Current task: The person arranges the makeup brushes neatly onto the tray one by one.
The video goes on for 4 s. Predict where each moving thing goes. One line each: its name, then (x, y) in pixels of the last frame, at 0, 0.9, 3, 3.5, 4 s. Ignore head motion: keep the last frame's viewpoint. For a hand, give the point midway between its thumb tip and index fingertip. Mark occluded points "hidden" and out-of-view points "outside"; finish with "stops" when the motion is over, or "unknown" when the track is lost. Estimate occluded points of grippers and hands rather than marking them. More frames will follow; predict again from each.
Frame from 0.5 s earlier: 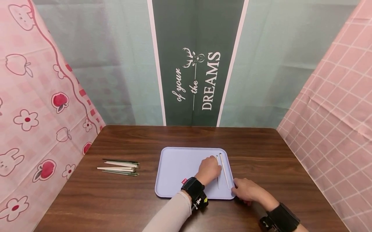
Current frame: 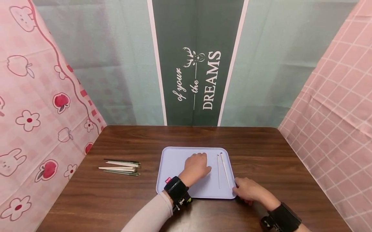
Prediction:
left hand: (210, 167) (172, 168) (127, 178) stops

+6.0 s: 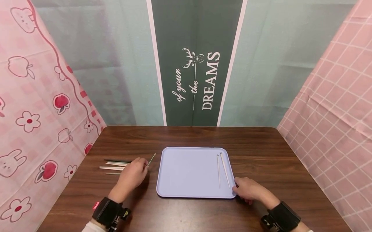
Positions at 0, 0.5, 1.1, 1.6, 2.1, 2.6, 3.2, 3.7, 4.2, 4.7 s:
dark green makeup brush: (145, 168) (158, 171) (176, 172) (187, 172) (199, 171) (205, 171) (211, 171) stops
left hand: (149, 168) (161, 168) (178, 167) (191, 166) (202, 167) (208, 165) (213, 166) stops

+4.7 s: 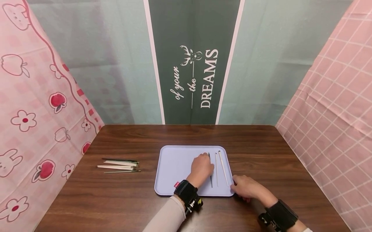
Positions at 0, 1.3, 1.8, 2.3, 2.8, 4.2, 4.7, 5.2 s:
left hand: (213, 165) (183, 167) (159, 171) (137, 174) (131, 178) (129, 177) (130, 179) (136, 174)

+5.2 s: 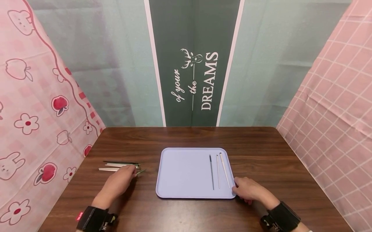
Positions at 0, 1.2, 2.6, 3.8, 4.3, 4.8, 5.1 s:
dark green makeup brush: (129, 178) (158, 175) (187, 173) (201, 171) (203, 172) stops
left hand: (137, 176) (161, 170) (191, 168) (204, 165) (206, 166) stops

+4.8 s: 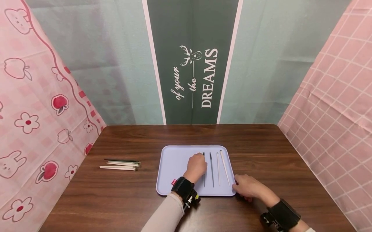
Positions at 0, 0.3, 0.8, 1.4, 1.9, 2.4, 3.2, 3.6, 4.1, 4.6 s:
left hand: (208, 164) (208, 165) (209, 165) (208, 165) (202, 168) (188, 168) (161, 171) (147, 172) (133, 173) (128, 174)

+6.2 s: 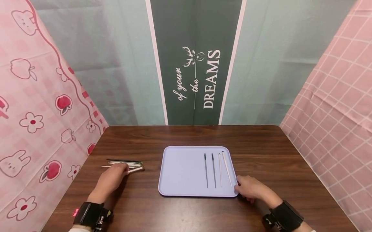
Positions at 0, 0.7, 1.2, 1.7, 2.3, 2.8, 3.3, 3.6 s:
thick white makeup brush: (124, 173) (134, 173) (145, 174) (155, 173) (167, 171) (177, 171) (185, 171) (189, 171)
left hand: (129, 175) (139, 172) (150, 170) (158, 168) (171, 168) (181, 167) (190, 167) (193, 167)

